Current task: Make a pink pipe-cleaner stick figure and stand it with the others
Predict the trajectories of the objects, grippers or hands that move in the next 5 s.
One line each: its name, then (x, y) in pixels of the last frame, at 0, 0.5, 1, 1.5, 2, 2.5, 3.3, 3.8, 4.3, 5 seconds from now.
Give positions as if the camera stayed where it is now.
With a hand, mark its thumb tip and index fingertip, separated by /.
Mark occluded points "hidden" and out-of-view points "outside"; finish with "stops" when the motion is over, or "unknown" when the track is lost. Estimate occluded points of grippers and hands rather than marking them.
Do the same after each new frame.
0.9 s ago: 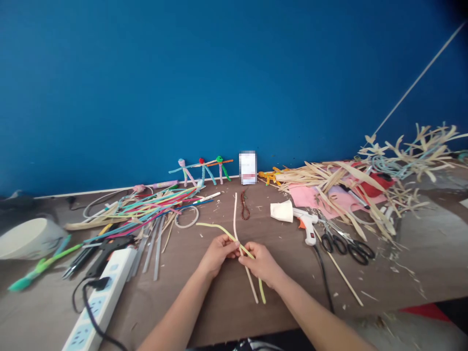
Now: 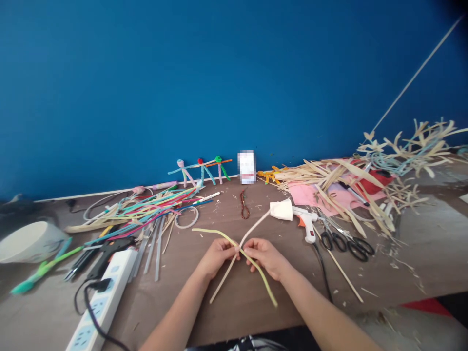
left hand: (241, 247)/(242, 251) (243, 252)/(246, 254) (242, 254)/(244, 259) (245, 257)/(247, 257) (243, 254)/(246, 257) (245, 253)/(247, 257) (243, 252)/(243, 254) stops

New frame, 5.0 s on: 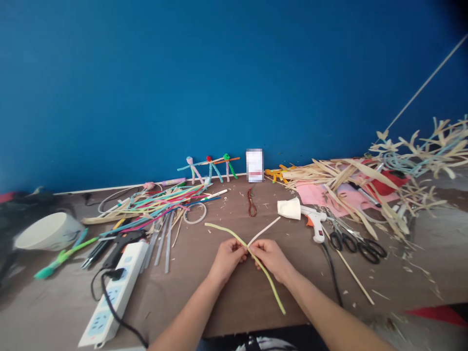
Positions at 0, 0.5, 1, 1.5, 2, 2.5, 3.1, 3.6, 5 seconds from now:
pale pink and yellow pipe cleaner pair: (248, 248) (246, 246) (246, 245) (246, 245) (244, 256) (243, 248) (238, 239) (240, 234) (242, 232)
left hand: (249, 247)/(248, 249) (247, 246)/(247, 250) (247, 246)/(246, 249) (246, 245)/(247, 249) (248, 256)/(248, 257) (244, 250)/(247, 252) (241, 241)/(240, 241) (239, 237)/(240, 238) (246, 233)/(245, 237)
right hand: (249, 246)/(250, 253) (247, 250)/(247, 251) (248, 252)/(248, 252) (247, 250)/(247, 251) (245, 258)/(248, 256) (243, 247)/(247, 250) (246, 238)/(239, 231) (241, 232)/(242, 238) (246, 235)/(246, 235)

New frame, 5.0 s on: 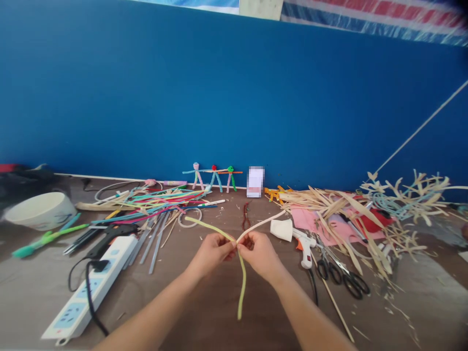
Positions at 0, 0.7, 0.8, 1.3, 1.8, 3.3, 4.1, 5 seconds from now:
right hand: (239, 246)/(238, 247) (245, 247)/(243, 238) (244, 250)/(242, 236) (243, 246)/(233, 239) (242, 243)/(235, 241) (239, 242)/(235, 244) (237, 240)/(242, 244) (238, 246)/(239, 241)

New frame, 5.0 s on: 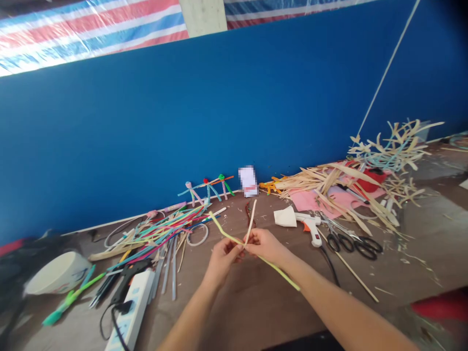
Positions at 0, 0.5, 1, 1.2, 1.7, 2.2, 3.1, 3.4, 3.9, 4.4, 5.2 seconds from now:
pale pink and yellow pipe cleaner pair: (244, 245) (243, 246) (242, 245) (242, 245) (243, 244) (246, 240) (240, 245) (235, 256) (234, 256) (238, 249) (238, 247)
left hand: (243, 245)/(243, 245) (244, 247)/(244, 252) (237, 236)/(240, 243) (239, 237)/(240, 244) (242, 245)/(240, 242) (234, 241)/(225, 228) (250, 251)/(238, 223) (245, 253)/(244, 228) (239, 251)/(243, 241) (251, 264)/(251, 246) (247, 258)/(243, 238)
right hand: (245, 248)/(244, 243) (244, 250)/(244, 250) (244, 246)/(245, 249) (242, 247)/(244, 249) (244, 246)/(246, 246) (244, 239)/(249, 244) (246, 243)/(242, 243) (242, 250)/(234, 246) (243, 263)/(236, 242) (245, 257)/(238, 234) (252, 242)/(243, 241)

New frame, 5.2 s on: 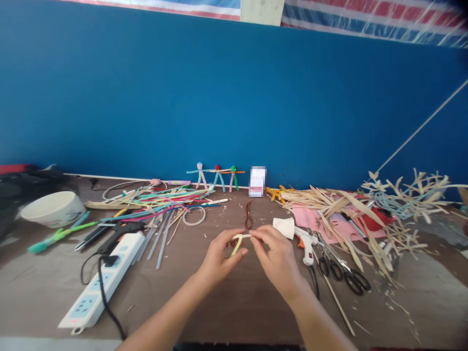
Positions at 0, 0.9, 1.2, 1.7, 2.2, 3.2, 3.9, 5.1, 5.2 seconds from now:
pale pink and yellow pipe cleaner pair: (240, 239) (232, 248) (233, 248) (236, 245) (231, 250) (242, 260) (239, 260) (245, 239) (246, 237)
left hand: (245, 252)/(246, 232) (242, 235)/(240, 232) (229, 227)/(243, 228) (237, 234)/(244, 237) (247, 269)/(244, 242) (257, 264)/(260, 261) (259, 262)/(260, 256) (247, 237)/(253, 234) (248, 238)/(254, 236)
right hand: (257, 239)/(247, 234) (244, 247)/(236, 238) (241, 246)/(236, 241) (245, 245)/(236, 239) (249, 266)/(248, 226) (232, 263)/(227, 250) (231, 261)/(228, 252) (243, 241)/(239, 243) (244, 240)/(240, 245)

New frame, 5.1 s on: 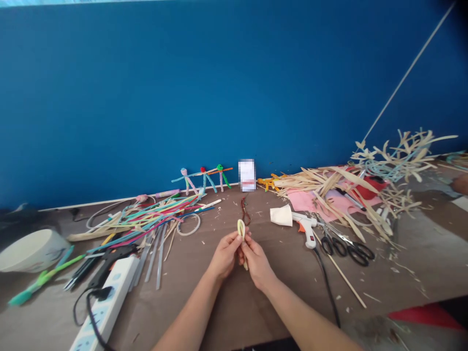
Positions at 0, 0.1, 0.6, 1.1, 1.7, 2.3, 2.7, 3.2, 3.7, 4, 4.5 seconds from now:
pale pink and yellow pipe cleaner pair: (242, 238) (243, 236) (230, 238) (231, 234) (231, 236) (223, 237) (215, 236) (236, 242) (235, 242) (235, 239) (236, 232)
left hand: (243, 236)/(250, 230) (245, 236)/(251, 232) (229, 231)/(234, 236) (231, 230)/(236, 234) (232, 232)/(237, 238) (221, 227)/(222, 233) (210, 223)/(214, 228) (239, 236)/(242, 237) (237, 235)/(241, 241) stops
right hand: (240, 240)/(237, 243) (241, 240)/(238, 245) (240, 244)/(239, 241) (238, 227)/(237, 228) (234, 230)/(235, 231) (235, 231)/(235, 229) (228, 245)/(231, 247) (239, 228)/(238, 228) (237, 229)/(237, 231) (235, 234)/(232, 233) (235, 232)/(232, 233)

